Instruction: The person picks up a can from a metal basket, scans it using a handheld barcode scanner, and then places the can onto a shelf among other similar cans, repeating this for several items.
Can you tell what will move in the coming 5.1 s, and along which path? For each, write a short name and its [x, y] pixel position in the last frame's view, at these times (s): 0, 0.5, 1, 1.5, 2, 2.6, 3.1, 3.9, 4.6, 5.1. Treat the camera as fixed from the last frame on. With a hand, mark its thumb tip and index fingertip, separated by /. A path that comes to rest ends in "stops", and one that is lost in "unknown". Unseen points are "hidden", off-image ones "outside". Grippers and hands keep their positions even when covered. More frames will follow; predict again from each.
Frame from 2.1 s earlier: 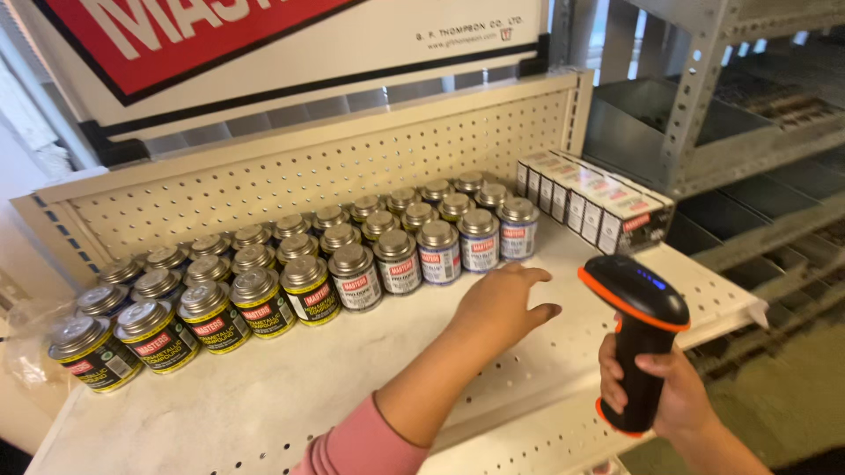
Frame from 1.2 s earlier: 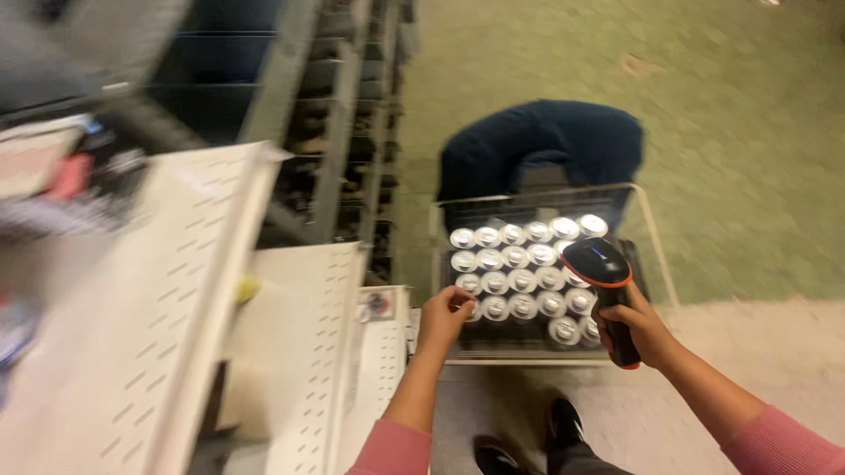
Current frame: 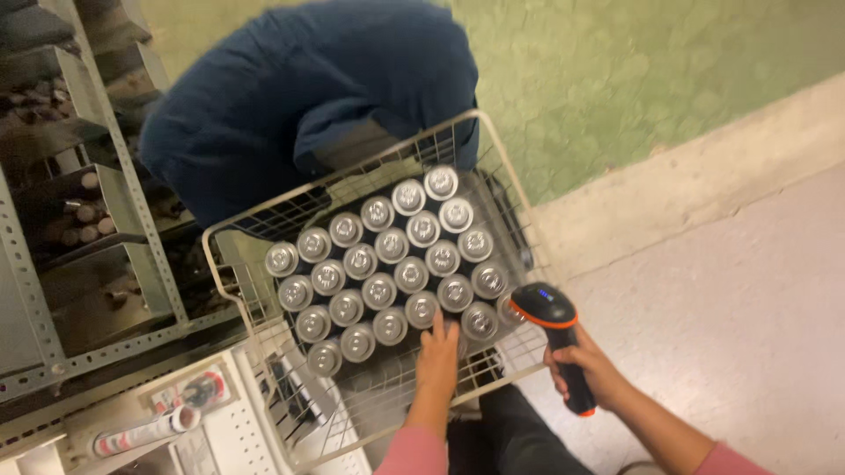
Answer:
black and orange barcode scanner: [557, 335] [554, 336] [533, 384] [535, 414] [538, 395] [521, 391] outside hidden hidden hidden
blue and white labeled can: [479, 322] [439, 362] [379, 396] [315, 447] [297, 434] [123, 467] hidden hidden hidden hidden
left hand: [438, 357]/[451, 325] [441, 388]/[424, 345] [404, 395]/[338, 373] [356, 454]/[258, 403] [336, 446]/[245, 389] [242, 465]/[36, 404] unknown
right hand: [557, 360]/[547, 328] [555, 360]/[542, 324] [541, 426]/[505, 343] [548, 468]/[501, 372] [548, 444]/[503, 362] [540, 474]/[487, 362] outside outside outside outside

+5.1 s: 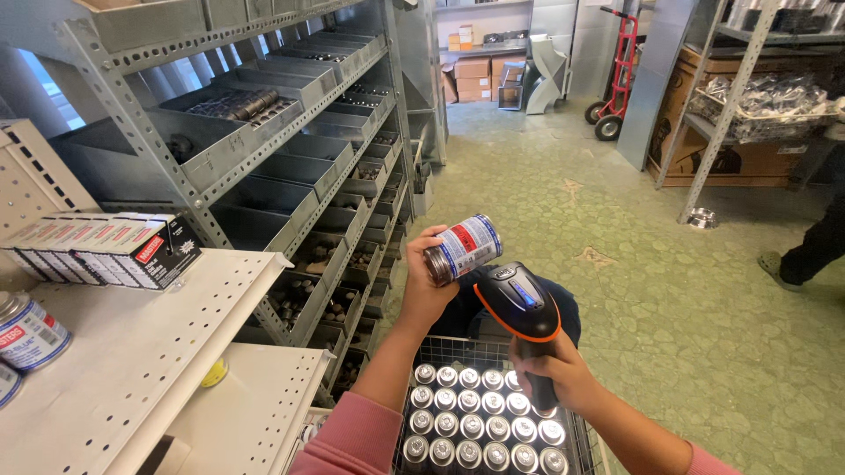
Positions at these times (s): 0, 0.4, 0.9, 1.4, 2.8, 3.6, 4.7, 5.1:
black and orange barcode scanner: [526, 325] [530, 305] [529, 330] [534, 331] [532, 329] [522, 323] outside outside
left hand: [456, 282]/[440, 244] [458, 280]/[444, 249] [463, 294]/[447, 261] [460, 294]/[448, 261] [460, 294]/[448, 261] [446, 296]/[435, 257] unknown
right hand: [520, 365]/[511, 347] [528, 344]/[515, 317] [528, 371]/[521, 347] [533, 374]/[518, 343] [532, 371]/[519, 347] [524, 366]/[519, 361] outside outside

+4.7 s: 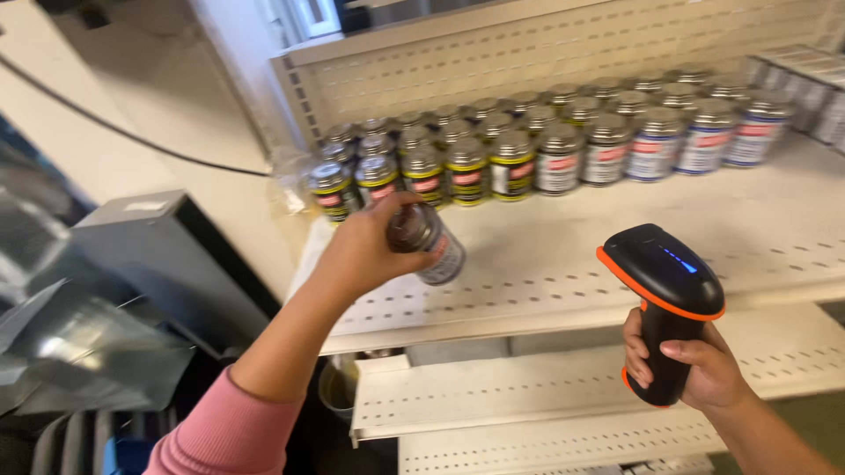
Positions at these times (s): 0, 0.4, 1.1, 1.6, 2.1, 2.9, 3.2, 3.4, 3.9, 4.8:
black and orange barcode scanner: [665, 303] [566, 292] [538, 273] [511, 265] [496, 274] [509, 273] [514, 271] [525, 269] [623, 279] outside
blue and white labeled can: [428, 243] [320, 239] [329, 227] [334, 227] [330, 228] [327, 226] [326, 228] [327, 225] [335, 220] hidden
left hand: [433, 260]/[425, 201] [328, 245]/[322, 206] [336, 235]/[332, 196] [349, 222]/[334, 192] [344, 224]/[332, 192] [349, 227]/[311, 201] [346, 233]/[309, 201] [341, 242]/[303, 207] [512, 312]/[508, 298] outside
right hand: [665, 349]/[638, 317] [572, 331]/[547, 310] [550, 304]/[519, 292] [526, 292]/[496, 278] [508, 299]/[482, 288] [523, 295]/[494, 282] [529, 289]/[496, 278] [542, 287]/[509, 273] [643, 312]/[604, 289] outside

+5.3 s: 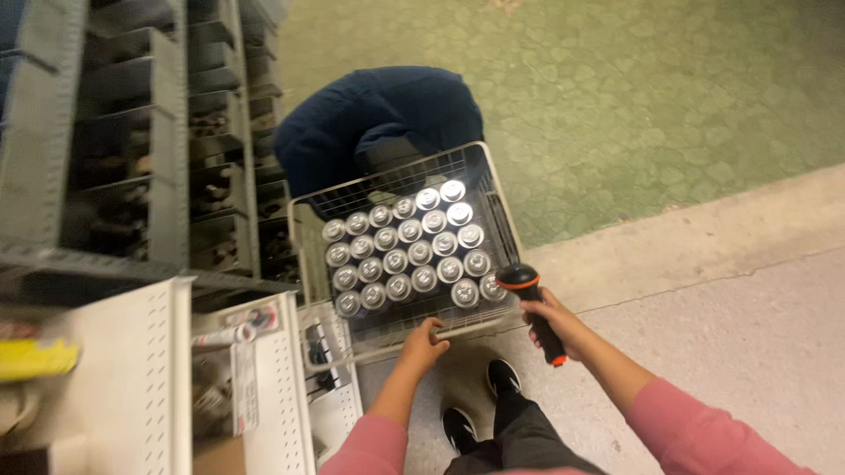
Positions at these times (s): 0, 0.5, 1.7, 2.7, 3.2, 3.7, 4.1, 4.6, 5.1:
black and orange barcode scanner: [531, 306] [525, 297] [490, 254] [350, 280] [382, 270] [383, 293] [371, 273] [385, 286] [386, 280]
blue and white labeled can: [465, 293] [465, 293] [394, 257] [208, 239] [213, 228] [213, 230] [220, 228] [239, 238] [235, 226]
left hand: [450, 344]/[445, 330] [472, 313]/[467, 283] [406, 275]/[378, 256] [242, 275]/[172, 224] [238, 268]/[168, 217] [239, 267]/[170, 217] [241, 266]/[175, 215] [265, 274]/[197, 222] [261, 266]/[194, 213]
right hand: [521, 304]/[523, 296] [518, 300]/[518, 289] [477, 268]/[483, 243] [354, 312]/[331, 273] [386, 308]/[366, 273] [395, 335]/[363, 298] [383, 317]/[349, 278] [399, 328]/[369, 298] [400, 324]/[368, 292]

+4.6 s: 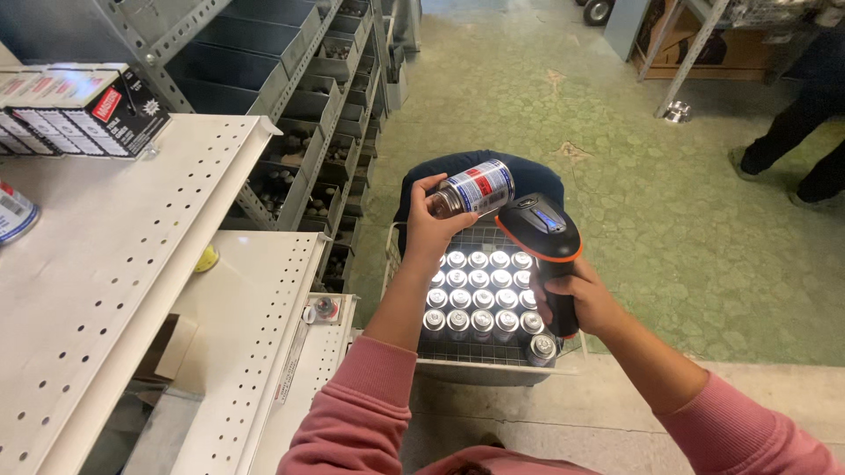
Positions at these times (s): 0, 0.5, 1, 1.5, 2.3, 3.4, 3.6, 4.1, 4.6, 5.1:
black and orange barcode scanner: [548, 255] [542, 255] [546, 255] [541, 240] [277, 299] outside outside outside outside outside
blue and white labeled can: [473, 191] [473, 185] [472, 183] [464, 178] [33, 378] outside outside outside outside outside
left hand: [479, 218]/[444, 177] [477, 213]/[443, 171] [476, 210]/[441, 172] [470, 204]/[433, 166] [65, 391]/outside outside outside outside outside outside
right hand: [547, 287]/[529, 262] [541, 289]/[522, 263] [546, 290]/[523, 262] [542, 276]/[519, 246] [303, 317]/[295, 335] outside outside outside outside outside

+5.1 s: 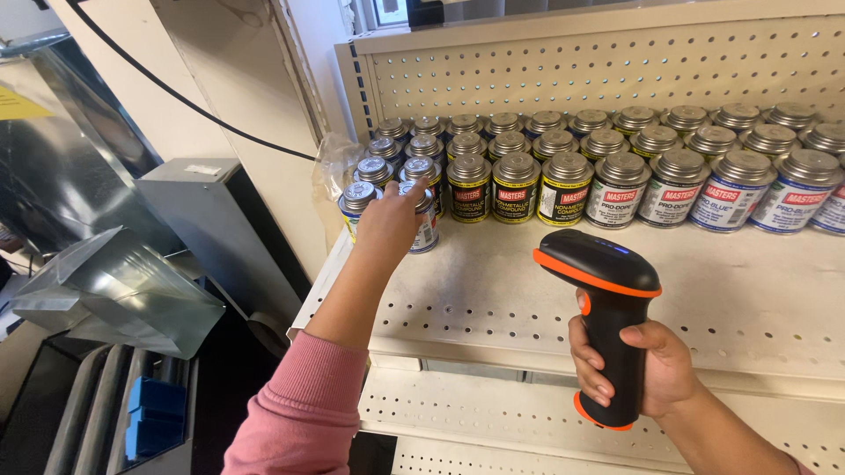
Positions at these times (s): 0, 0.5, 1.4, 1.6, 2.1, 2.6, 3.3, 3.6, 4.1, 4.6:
black and orange barcode scanner: [607, 314] [605, 327] outside outside outside outside outside outside hidden hidden
left hand: [422, 217]/[427, 178] [422, 218]/[425, 177] [499, 237]/[480, 192] [720, 343]/[722, 291] outside outside outside outside outside outside
right hand: [625, 338]/[584, 315] [621, 352]/[585, 329] outside outside outside outside outside outside unknown

